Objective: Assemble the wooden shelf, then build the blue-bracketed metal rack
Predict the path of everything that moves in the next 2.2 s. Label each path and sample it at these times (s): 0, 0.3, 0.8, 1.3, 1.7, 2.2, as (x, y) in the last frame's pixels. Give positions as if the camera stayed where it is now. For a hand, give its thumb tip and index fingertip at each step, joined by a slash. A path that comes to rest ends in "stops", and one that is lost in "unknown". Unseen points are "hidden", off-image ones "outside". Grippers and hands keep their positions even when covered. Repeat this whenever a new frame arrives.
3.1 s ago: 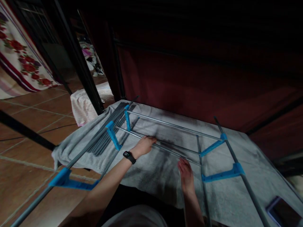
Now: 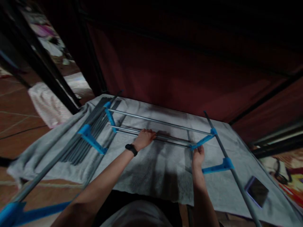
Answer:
left hand: (154, 137)/(155, 136) (151, 139)/(154, 138) (151, 139)/(153, 138) (103, 131)/(106, 132) (99, 122)/(111, 124) (103, 118)/(113, 124)
right hand: (194, 148)/(197, 144) (184, 153)/(186, 146) (165, 142)/(163, 137) stops

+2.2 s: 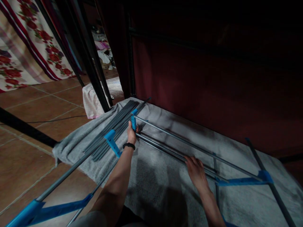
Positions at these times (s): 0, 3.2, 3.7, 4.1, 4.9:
right hand: (187, 163)/(183, 157) (135, 129)/(135, 130) (137, 127)/(134, 124) (138, 131)/(139, 131) (139, 135)/(138, 132)

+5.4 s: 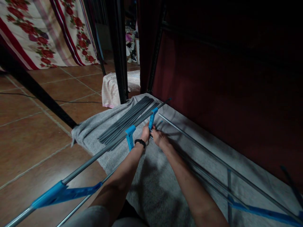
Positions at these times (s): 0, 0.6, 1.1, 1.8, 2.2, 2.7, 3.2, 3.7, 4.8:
silver metal rod: (189, 161) (188, 164) (187, 163) (187, 163) (190, 166) (198, 176) stops
right hand: (152, 133)/(151, 132) (156, 138)/(158, 132) (178, 154)/(180, 156) (178, 164)/(178, 153) (201, 189)/(197, 176) (200, 152)/(200, 141) (191, 145)/(189, 138) stops

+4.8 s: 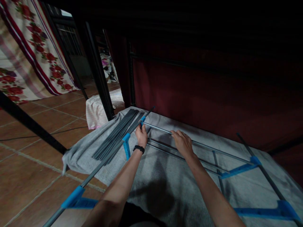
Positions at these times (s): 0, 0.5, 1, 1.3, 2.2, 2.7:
rack side frame with blue brackets: (259, 212) (259, 212) (259, 212) (259, 212) (253, 209) (251, 207)
right hand: (173, 136)/(171, 132) (171, 136)/(171, 135) (171, 135)/(172, 136) (170, 135)/(171, 135) (269, 169)/(264, 168) (258, 163)/(254, 164)

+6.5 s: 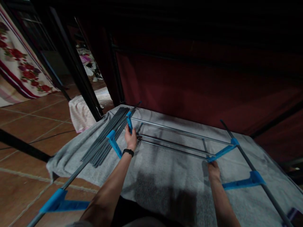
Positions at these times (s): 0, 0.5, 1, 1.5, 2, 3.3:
silver metal rod: (178, 131) (178, 131) (184, 132) stops
left hand: (134, 129)/(128, 123) (132, 128)/(127, 121) (132, 119)/(130, 116) (134, 122)/(133, 118) stops

